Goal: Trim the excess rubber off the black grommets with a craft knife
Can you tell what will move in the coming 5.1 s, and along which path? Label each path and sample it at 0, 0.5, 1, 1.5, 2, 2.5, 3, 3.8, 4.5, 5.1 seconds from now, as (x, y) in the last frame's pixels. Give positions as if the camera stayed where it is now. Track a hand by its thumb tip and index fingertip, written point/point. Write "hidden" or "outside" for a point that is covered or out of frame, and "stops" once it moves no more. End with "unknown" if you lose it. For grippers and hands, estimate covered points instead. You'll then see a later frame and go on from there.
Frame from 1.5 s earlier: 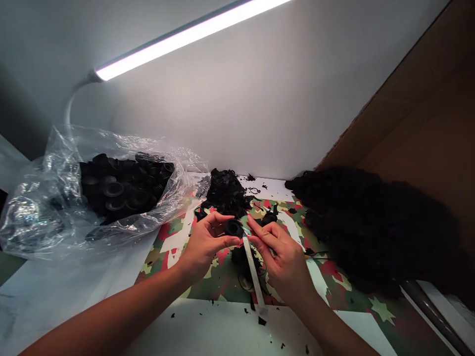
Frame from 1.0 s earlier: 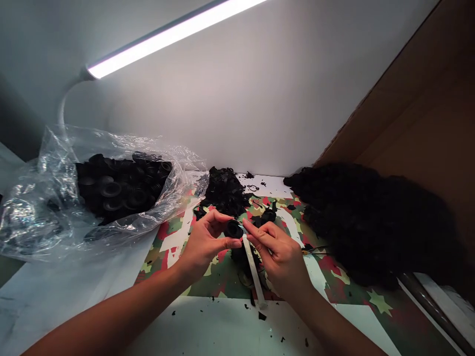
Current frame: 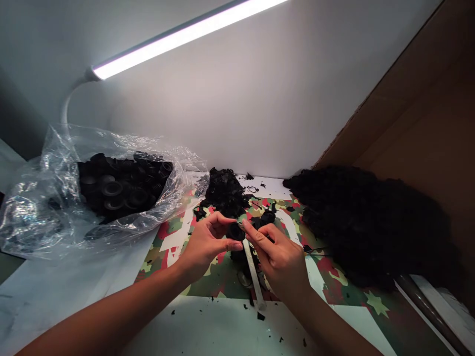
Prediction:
slim craft knife: (248, 231) (248, 232) (249, 232) (255, 232) (250, 234) (251, 234) (268, 231) (264, 223) (253, 235) (251, 237)
left hand: (243, 247)/(232, 227) (244, 249)/(234, 229) (243, 250)/(238, 229) (242, 244)/(242, 224) (243, 248)/(244, 226) (243, 249)/(244, 229) (248, 258)/(245, 222) (244, 243)/(240, 214) (247, 254)/(245, 230) (246, 251)/(248, 229)
right hand: (257, 236)/(243, 220) (256, 237)/(243, 220) (258, 235)/(244, 221) (259, 233)/(250, 216) (256, 237)/(244, 220) (258, 237)/(245, 222) (250, 234)/(250, 230) (266, 232)/(256, 211) (259, 238)/(247, 223) (261, 238)/(245, 226)

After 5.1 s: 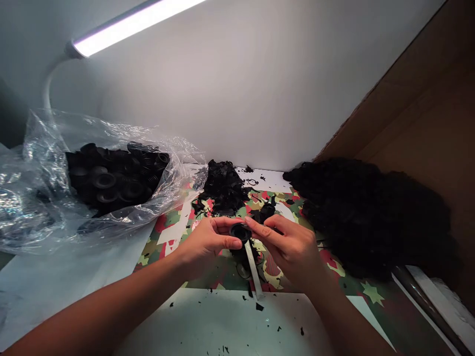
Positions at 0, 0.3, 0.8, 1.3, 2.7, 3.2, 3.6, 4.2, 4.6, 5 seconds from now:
black rubber grommet: (240, 233) (241, 234) (242, 234) (242, 235) (243, 237) (243, 240) (244, 242) (246, 246) (245, 238) (237, 225)
slim craft knife: (252, 230) (252, 231) (253, 231) (253, 232) (252, 233) (252, 231) (252, 231) (265, 229) (288, 212) (257, 227)
left hand: (247, 244)/(248, 222) (247, 245)/(249, 224) (247, 245)/(250, 226) (246, 244)/(251, 227) (246, 241)/(258, 233) (246, 243)/(259, 237) (246, 244)/(261, 237) (246, 256)/(251, 215) (245, 249)/(254, 220) (241, 239)/(248, 209)
right hand: (262, 231)/(245, 219) (265, 230)/(246, 220) (262, 230)/(247, 219) (262, 231)/(247, 221) (261, 233)/(247, 222) (263, 233)/(246, 226) (266, 234)/(246, 226) (248, 236)/(251, 235) (277, 208)/(274, 234) (262, 240)/(246, 219)

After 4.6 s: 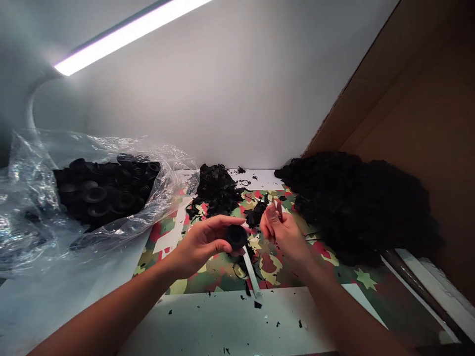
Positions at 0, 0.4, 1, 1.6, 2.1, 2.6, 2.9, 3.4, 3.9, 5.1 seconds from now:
black rubber grommet: (235, 237) (228, 226) stops
slim craft knife: (276, 209) (246, 226) (240, 243) (240, 241) stops
left hand: (236, 248)/(243, 220) (232, 239)/(238, 209) (233, 245)/(239, 220) (235, 242)/(237, 219) (235, 242)/(236, 219) (235, 241)/(235, 218) (235, 241)/(232, 219) (234, 238)/(233, 220) (232, 238)/(231, 220) (233, 238)/(228, 221)
right hand: (265, 206)/(266, 231) (251, 238)/(235, 219) (248, 243)/(233, 234) (246, 241)/(233, 236) (246, 239)/(232, 236) (246, 240)/(232, 235) (244, 240)/(231, 235) (245, 239)/(231, 235) (244, 238)/(231, 230) (241, 240)/(229, 235)

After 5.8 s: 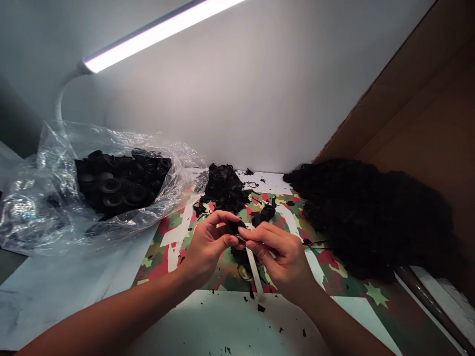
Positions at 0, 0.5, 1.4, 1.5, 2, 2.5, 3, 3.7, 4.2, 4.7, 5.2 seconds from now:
black rubber grommet: (236, 229) (235, 230) (235, 231) (235, 231) (238, 230) (237, 230) (239, 232) (240, 235) (240, 232) (247, 243) (235, 230)
slim craft knife: (245, 241) (245, 242) (244, 243) (244, 242) (248, 240) (246, 241) (257, 232) (255, 230) (280, 222) (273, 219) (256, 230)
left hand: (241, 238)/(237, 222) (241, 238)/(237, 222) (243, 241)/(238, 225) (243, 241)/(238, 225) (240, 237)/(240, 221) (241, 236)/(238, 223) (241, 237)/(238, 224) (248, 248)/(236, 234) (249, 245)/(241, 218) (253, 257)/(251, 227) (250, 247)/(241, 228)
right hand: (250, 240)/(237, 234) (251, 241)/(238, 237) (253, 241)/(238, 236) (253, 241)/(239, 237) (254, 239)/(241, 233) (253, 242)/(239, 235) (255, 233)/(243, 228) (253, 231)/(258, 244) (264, 219)/(262, 224) (261, 221)/(263, 236) (260, 235)/(251, 213)

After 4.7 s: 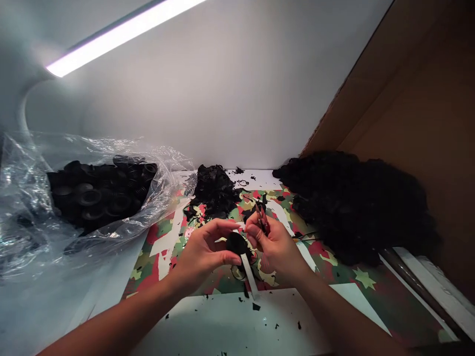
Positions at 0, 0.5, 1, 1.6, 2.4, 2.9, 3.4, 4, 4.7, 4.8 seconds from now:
black rubber grommet: (236, 243) (223, 232) (229, 237) (228, 239) (230, 237) (231, 236) (231, 239) (232, 242) (230, 236) (230, 236)
slim craft knife: (260, 217) (244, 230) (239, 232) (239, 232) (251, 223) (239, 230) stops
left hand: (242, 257)/(240, 227) (239, 247)/(230, 229) (242, 255)/(234, 236) (242, 259)/(233, 240) (242, 254)/(240, 234) (241, 253)/(234, 235) (241, 254)/(234, 238) (242, 259)/(234, 243) (240, 253)/(235, 235) (239, 253)/(234, 234)
right hand: (249, 220)/(252, 235) (248, 235)/(238, 213) (246, 234)/(233, 223) (248, 234)/(232, 226) (253, 223)/(242, 214) (249, 233)/(234, 225) (249, 234)/(233, 227) (250, 235)/(234, 231) (248, 234)/(235, 224) (248, 234)/(234, 225)

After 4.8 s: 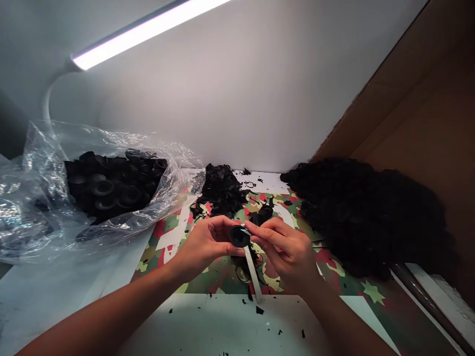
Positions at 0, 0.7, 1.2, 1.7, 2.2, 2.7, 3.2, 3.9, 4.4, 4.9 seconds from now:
slim craft knife: (249, 232) (248, 233) (248, 234) (290, 218) (268, 214) (267, 233) (254, 230) (248, 231) (245, 233) (245, 234)
left hand: (248, 254)/(242, 235) (247, 258)/(243, 239) (249, 263)/(244, 242) (246, 259)/(245, 233) (245, 248)/(243, 230) (241, 236)/(242, 227) (244, 246)/(242, 216) (246, 247)/(238, 227) (248, 254)/(233, 233) (249, 257)/(236, 237)
right hand: (257, 236)/(244, 225) (258, 236)/(243, 228) (259, 237)/(244, 229) (276, 216)/(271, 227) (268, 226)/(257, 205) (252, 235)/(244, 226) (259, 231)/(247, 210) (253, 235)/(242, 217) (253, 237)/(239, 222) (253, 236)/(239, 225)

